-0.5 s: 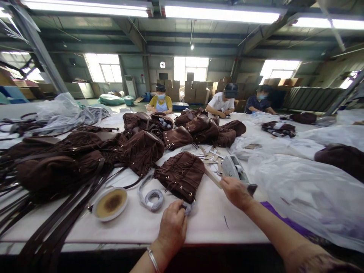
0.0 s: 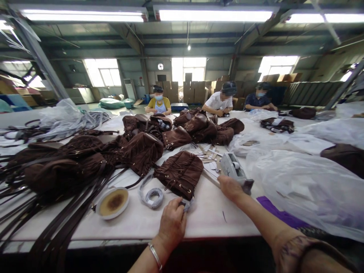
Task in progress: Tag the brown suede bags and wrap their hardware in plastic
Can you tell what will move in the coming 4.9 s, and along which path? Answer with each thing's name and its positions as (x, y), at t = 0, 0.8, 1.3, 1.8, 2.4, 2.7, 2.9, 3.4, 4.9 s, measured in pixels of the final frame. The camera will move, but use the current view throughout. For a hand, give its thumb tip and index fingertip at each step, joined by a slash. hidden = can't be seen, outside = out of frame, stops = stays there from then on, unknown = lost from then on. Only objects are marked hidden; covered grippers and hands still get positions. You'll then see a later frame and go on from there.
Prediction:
cardboard tag strip: (209, 176) (208, 178) (209, 175) (210, 176) (210, 172) (210, 172) (211, 175) (209, 174) (208, 211)
left hand: (182, 212)/(186, 210) (183, 212)/(185, 210) (183, 213)/(185, 210) (183, 213)/(185, 210) (182, 213)/(185, 210) (182, 213)/(185, 210) (182, 214)/(185, 210) (182, 213)/(185, 210) (187, 199)/(188, 199)

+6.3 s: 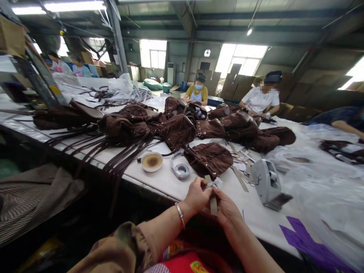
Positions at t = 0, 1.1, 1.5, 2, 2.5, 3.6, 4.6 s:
plastic-wrapped strap bundle: (214, 185) (209, 185) (207, 186) stops
cardboard tag strip: (212, 197) (210, 190) (204, 182) (204, 184) hidden hidden hidden
left hand: (211, 189)/(207, 187) (210, 187)/(204, 190) (211, 190)/(205, 195) (209, 189)/(200, 196) (207, 191)/(204, 196) (208, 191)/(207, 194) (212, 193)/(208, 197)
right hand: (211, 187)/(209, 188) (213, 203)/(212, 191) (211, 185)/(208, 190) (208, 183)/(205, 181) (207, 182)/(204, 186) (207, 186)/(205, 190) (210, 194)/(207, 191)

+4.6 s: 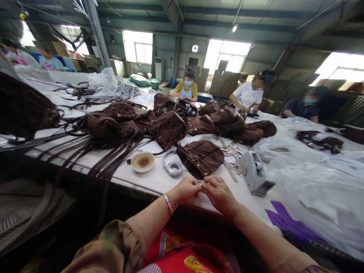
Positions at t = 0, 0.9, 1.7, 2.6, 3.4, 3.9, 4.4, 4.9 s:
plastic-wrapped strap bundle: (200, 184) (211, 182) (214, 179) (201, 184) (204, 189) (207, 186) (212, 187) (213, 186)
left hand: (205, 188)/(201, 193) (206, 185)/(204, 191) (207, 185)/(207, 190) (202, 190)/(203, 192) (201, 189)/(204, 189) (207, 186)/(205, 194) (209, 189)/(210, 192) (215, 201)/(216, 199)
right hand: (203, 190)/(201, 186) (271, 167)/(270, 175) (271, 186)/(271, 189) (203, 187)/(207, 195) (201, 190)/(205, 195) (204, 186)/(206, 193) (210, 184)/(210, 190) (212, 185)/(213, 192)

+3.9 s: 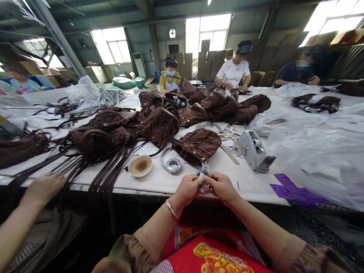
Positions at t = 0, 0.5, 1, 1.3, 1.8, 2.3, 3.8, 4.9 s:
brown suede drawstring bag: (198, 146) (198, 146) (198, 146) (202, 148) (198, 147) (199, 151) (203, 152) (208, 156)
plastic-wrapped strap bundle: (203, 178) (205, 179) (210, 177) (228, 167) (251, 185) stops
left hand: (206, 177)/(206, 184) (208, 179)/(210, 182) (216, 189)/(218, 187) (186, 155)/(186, 145) (196, 161)/(197, 166) (208, 172)/(209, 173) (204, 162)/(210, 167) (200, 166)/(206, 173)
right hand: (203, 178)/(207, 184) (209, 174)/(211, 179) (211, 174)/(214, 180) (229, 169)/(226, 161) (202, 163)/(193, 157) (216, 166)/(218, 174) (208, 180)/(210, 186) (208, 186)/(208, 190)

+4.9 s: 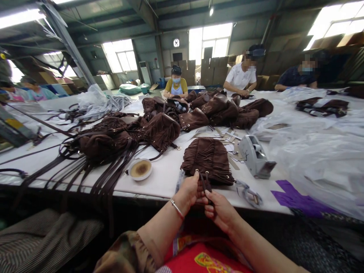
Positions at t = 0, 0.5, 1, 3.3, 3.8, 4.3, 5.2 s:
brown suede drawstring bag: (207, 160) (206, 161) (205, 161) (205, 157) (204, 158) (198, 160) (199, 160)
small white plastic wrapping sheet: hidden hidden hidden hidden (343, 220) (215, 197) (219, 196)
left hand: (198, 170)/(204, 178) (207, 180)/(207, 184) (200, 176)/(206, 185) (210, 180)/(209, 180) (212, 181)/(209, 182) (211, 189)/(211, 187) (200, 188)/(199, 184)
right hand: (204, 190)/(205, 195) (196, 193)/(200, 199) (215, 187)/(213, 196) (323, 217)/(327, 219) outside (225, 183)/(227, 185) (226, 198)/(229, 197)

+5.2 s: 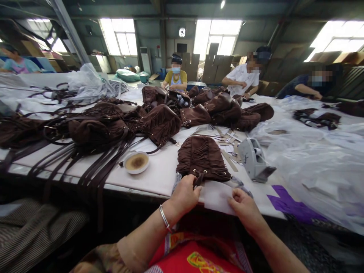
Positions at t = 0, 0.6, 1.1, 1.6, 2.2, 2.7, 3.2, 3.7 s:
small white plastic wrapping sheet: (218, 197) (209, 188) (206, 188) (208, 185) (207, 188) (207, 186) (205, 187) (203, 183)
left hand: (200, 187)/(199, 183) (202, 194)/(202, 185) (195, 190)/(198, 194) (206, 178)/(208, 186) (204, 179)/(205, 186) (205, 182)/(208, 189) (206, 185)/(207, 189) (207, 186)/(209, 192)
right hand: (226, 200)/(228, 199) (210, 188)/(207, 181) (208, 185)/(207, 180) (205, 187)/(204, 184) (203, 189)/(200, 189) (204, 189)/(201, 188) (209, 185)/(207, 187) (205, 191)/(200, 183)

